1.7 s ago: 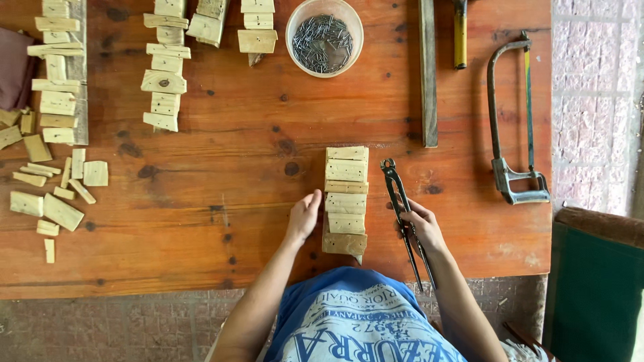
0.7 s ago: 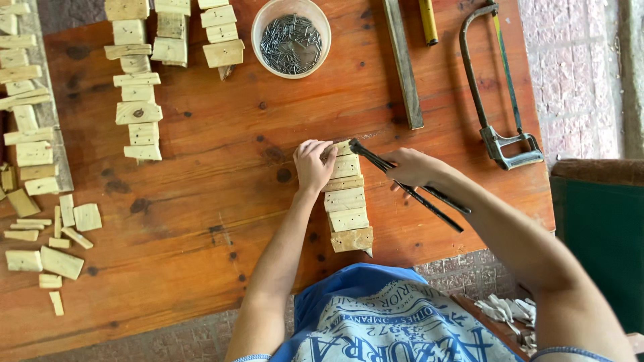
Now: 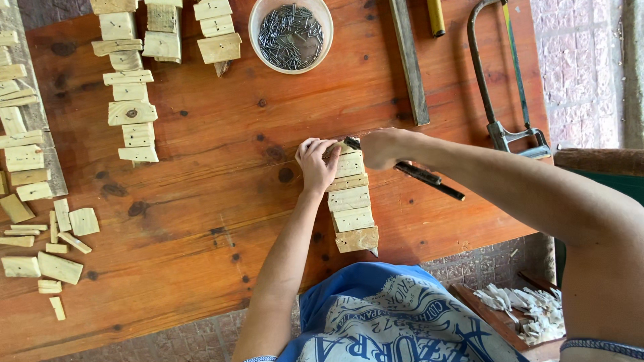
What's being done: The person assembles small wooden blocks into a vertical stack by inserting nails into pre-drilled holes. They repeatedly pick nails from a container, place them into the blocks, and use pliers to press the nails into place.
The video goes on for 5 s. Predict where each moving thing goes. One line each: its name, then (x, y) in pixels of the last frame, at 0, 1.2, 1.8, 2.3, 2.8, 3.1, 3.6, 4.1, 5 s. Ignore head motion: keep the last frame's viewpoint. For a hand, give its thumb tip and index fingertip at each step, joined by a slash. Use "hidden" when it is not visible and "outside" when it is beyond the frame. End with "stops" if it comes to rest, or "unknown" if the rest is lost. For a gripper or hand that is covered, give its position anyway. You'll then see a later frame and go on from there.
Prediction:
long black pincer pliers: (401, 166) (414, 148) (397, 160) (419, 147) (441, 181) (440, 193) (420, 192) (399, 229) (396, 195)
small metal nail: hidden hidden hidden hidden hidden (355, 164) (331, 144) (289, 77) hidden
left hand: (340, 148)/(337, 144) (337, 148)/(335, 143) (338, 148)/(335, 143) (337, 148)/(334, 144) (336, 155)/(329, 131) (353, 165)/(357, 161) (326, 146)/(332, 147) (289, 76)/(291, 79) (320, 160)/(319, 152)
right hand: (380, 161)/(380, 164) (390, 147)/(382, 147) (376, 157)/(375, 162) (394, 147)/(385, 150) (419, 178)/(402, 181) (428, 192)/(401, 180) (408, 190)/(386, 170) (382, 221)/(367, 208) (381, 194)/(367, 177)

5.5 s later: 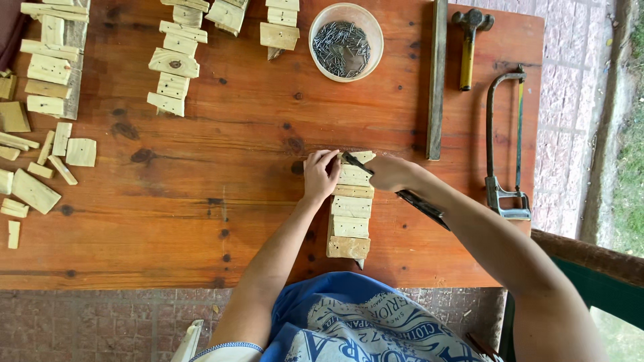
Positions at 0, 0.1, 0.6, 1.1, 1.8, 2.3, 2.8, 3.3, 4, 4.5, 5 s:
long black pincer pliers: (395, 188) (393, 189) (397, 172) (404, 169) (401, 166) (407, 170) (390, 183) (406, 164) (429, 200) (416, 211) (403, 226)
small metal nail: hidden hidden hidden hidden hidden hidden hidden hidden (357, 162) (354, 162) (339, 114)
left hand: (339, 160)/(339, 152) (339, 160)/(339, 152) (338, 159)/(339, 151) (339, 159)/(340, 150) (338, 160)/(339, 151) (338, 161)/(339, 152) (339, 159)/(339, 151) (338, 159)/(339, 151) (355, 163)/(356, 162) (351, 160)/(354, 162) (335, 117)/(338, 116)
right hand: (375, 178)/(371, 179) (374, 179)/(373, 181) (377, 167)/(374, 174) (382, 167)/(373, 167) (380, 165)/(378, 172) (386, 168)/(375, 164) (373, 175)/(373, 179) (386, 160)/(377, 159) (415, 192)/(394, 180) (412, 204)/(393, 188) (397, 217)/(389, 199)

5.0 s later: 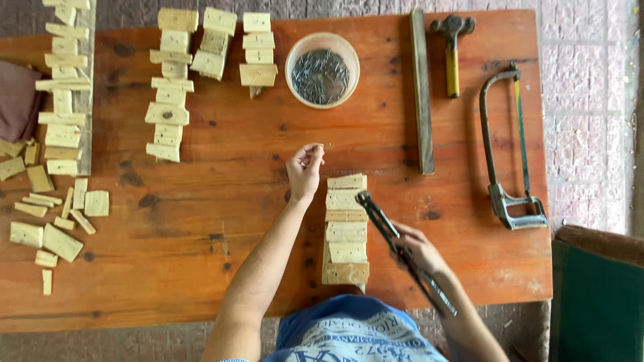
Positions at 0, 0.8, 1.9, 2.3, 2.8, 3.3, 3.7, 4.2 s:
long black pincer pliers: (402, 250) (400, 231) (402, 255) (390, 220) (399, 162) (395, 115) (392, 113) (388, 119)
small metal nail: (324, 146) (321, 104) hidden hidden hidden hidden hidden hidden
left hand: (320, 149)/(323, 147) (322, 105)/(322, 106) (392, 202)/(393, 204) (382, 172)/(382, 180) (391, 168)/(385, 171) (358, 227)/(357, 224) (313, 248)/(310, 243) (324, 256)/(320, 246)
right hand: (395, 241)/(386, 223) (389, 232)/(376, 213) (390, 251)/(389, 228) (391, 268)/(384, 269) (391, 206)/(386, 209) (383, 163)/(397, 160) (383, 161)/(398, 158) (366, 248)/(368, 235)

